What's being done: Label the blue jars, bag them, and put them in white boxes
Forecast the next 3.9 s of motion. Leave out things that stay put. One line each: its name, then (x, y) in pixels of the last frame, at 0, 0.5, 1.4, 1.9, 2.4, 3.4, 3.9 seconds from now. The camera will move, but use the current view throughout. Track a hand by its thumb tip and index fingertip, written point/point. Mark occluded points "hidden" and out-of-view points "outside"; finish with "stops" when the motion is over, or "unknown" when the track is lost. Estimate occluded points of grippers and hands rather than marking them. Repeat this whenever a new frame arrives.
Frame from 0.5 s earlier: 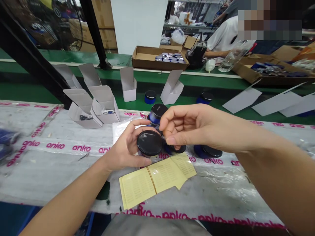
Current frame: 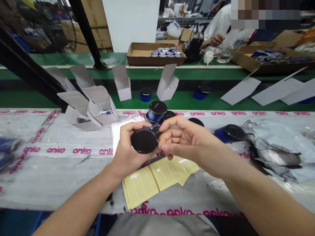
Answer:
blue jar with black lid: (144, 140) (148, 144) (148, 144) (147, 146) (148, 146) (149, 145) (143, 138)
left hand: (161, 150)/(145, 128) (162, 149)/(154, 131) (158, 146)/(153, 131) (157, 147)/(152, 131) (157, 146)/(154, 133) (161, 147)/(151, 130) (157, 146)/(146, 123)
right hand: (159, 144)/(162, 134) (162, 150)/(164, 140) (162, 152)/(165, 144) (163, 156)/(161, 146) (168, 154)/(161, 148) (167, 144)/(172, 145) (160, 154)/(151, 129)

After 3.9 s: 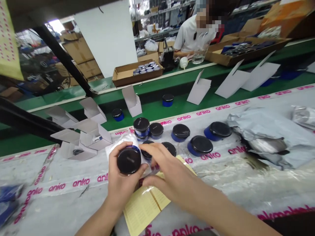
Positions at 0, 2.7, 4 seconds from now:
blue jar with black lid: (129, 160) hidden (156, 129)
small white open box: (94, 111) (85, 118) (68, 185)
small white open box: (132, 102) (132, 102) (120, 110)
right hand: (147, 172)/(134, 150) (88, 124)/(88, 121) (117, 116)/(117, 112)

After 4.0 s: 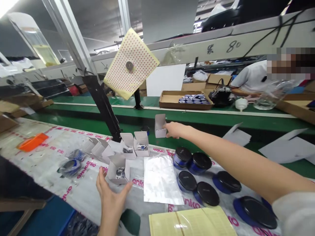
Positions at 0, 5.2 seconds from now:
blue jar wrapped in plastic: (70, 168) (96, 212)
small white open box: (160, 127) (108, 162)
left hand: (128, 179)/(99, 167) (105, 209)/(96, 193)
right hand: (164, 134)/(164, 130) (121, 233)/(111, 193)

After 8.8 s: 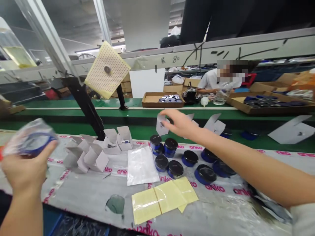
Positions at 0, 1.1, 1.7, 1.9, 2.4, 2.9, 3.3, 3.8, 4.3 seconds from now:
blue jar wrapped in plastic: (33, 140) (188, 123) (184, 126) (181, 129) (179, 128) (167, 125) stops
clear plastic bag: hidden hidden hidden hidden (143, 164) (142, 166) (142, 162) (145, 152) (157, 148)
small white open box: (162, 125) (154, 122) stops
small white open box: (191, 121) (186, 126) (183, 126) (182, 127) (178, 127) (166, 125) stops
left hand: (61, 138)/(41, 130) (187, 122)/(182, 121) (182, 123)/(181, 117) (180, 121)/(186, 118) (141, 168)/(140, 165) (135, 154)/(136, 156) (134, 152)/(136, 151) (141, 150)/(140, 143) (145, 159)/(146, 152)
right hand: (162, 122)/(157, 116) (187, 126)/(185, 121) (183, 130)/(181, 126) (183, 133)/(180, 125) (184, 131)/(180, 124) (149, 179)/(144, 176) (143, 181)/(141, 183) (144, 138)/(146, 143) (153, 137)/(157, 144)

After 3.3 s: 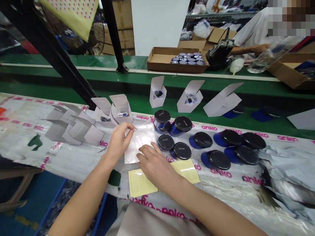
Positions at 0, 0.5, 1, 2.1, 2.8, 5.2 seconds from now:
blue jar with black lid: (182, 125) (182, 125) (182, 125) (182, 125) (182, 125) (220, 91)
clear plastic bag: (140, 141) (145, 136) (163, 131) (141, 145) (141, 139) (224, 88)
left hand: (131, 129)/(134, 129) (140, 132)/(139, 121) (144, 140)/(147, 131) (145, 144)/(138, 145) (118, 137)/(112, 140) unknown
right hand: (141, 160)/(139, 162) (146, 117)/(149, 125) (162, 118)/(165, 127) (137, 152)/(139, 155) (165, 139)/(160, 127) (201, 104)/(203, 88)

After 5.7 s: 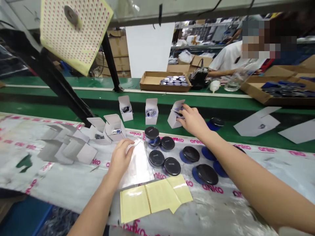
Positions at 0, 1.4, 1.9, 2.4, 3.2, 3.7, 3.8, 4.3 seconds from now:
blue jar with black lid: (179, 113) (168, 119) stops
blue jar with black lid: (152, 135) (152, 135) (152, 135) (152, 135) (156, 147) (145, 159) (148, 154) (146, 153)
clear plastic bag: (179, 113) (168, 119) stops
clear plastic bag: (137, 163) (128, 165) (143, 153) (131, 173) (130, 164) (131, 168) (134, 164) (136, 153)
left hand: (132, 147)/(136, 145) (123, 156)/(124, 155) (123, 159)/(123, 151) (133, 156)/(130, 157) (124, 143)/(120, 139) (133, 148)/(131, 151) (132, 153)/(133, 155) (133, 165)/(139, 164)
right hand: (179, 119)/(178, 114) (123, 165)/(131, 166) (153, 144)/(154, 146) (126, 163)/(137, 165) (147, 153)/(148, 127) (134, 175)/(139, 138) (135, 167)/(140, 142) (135, 157)/(145, 146)

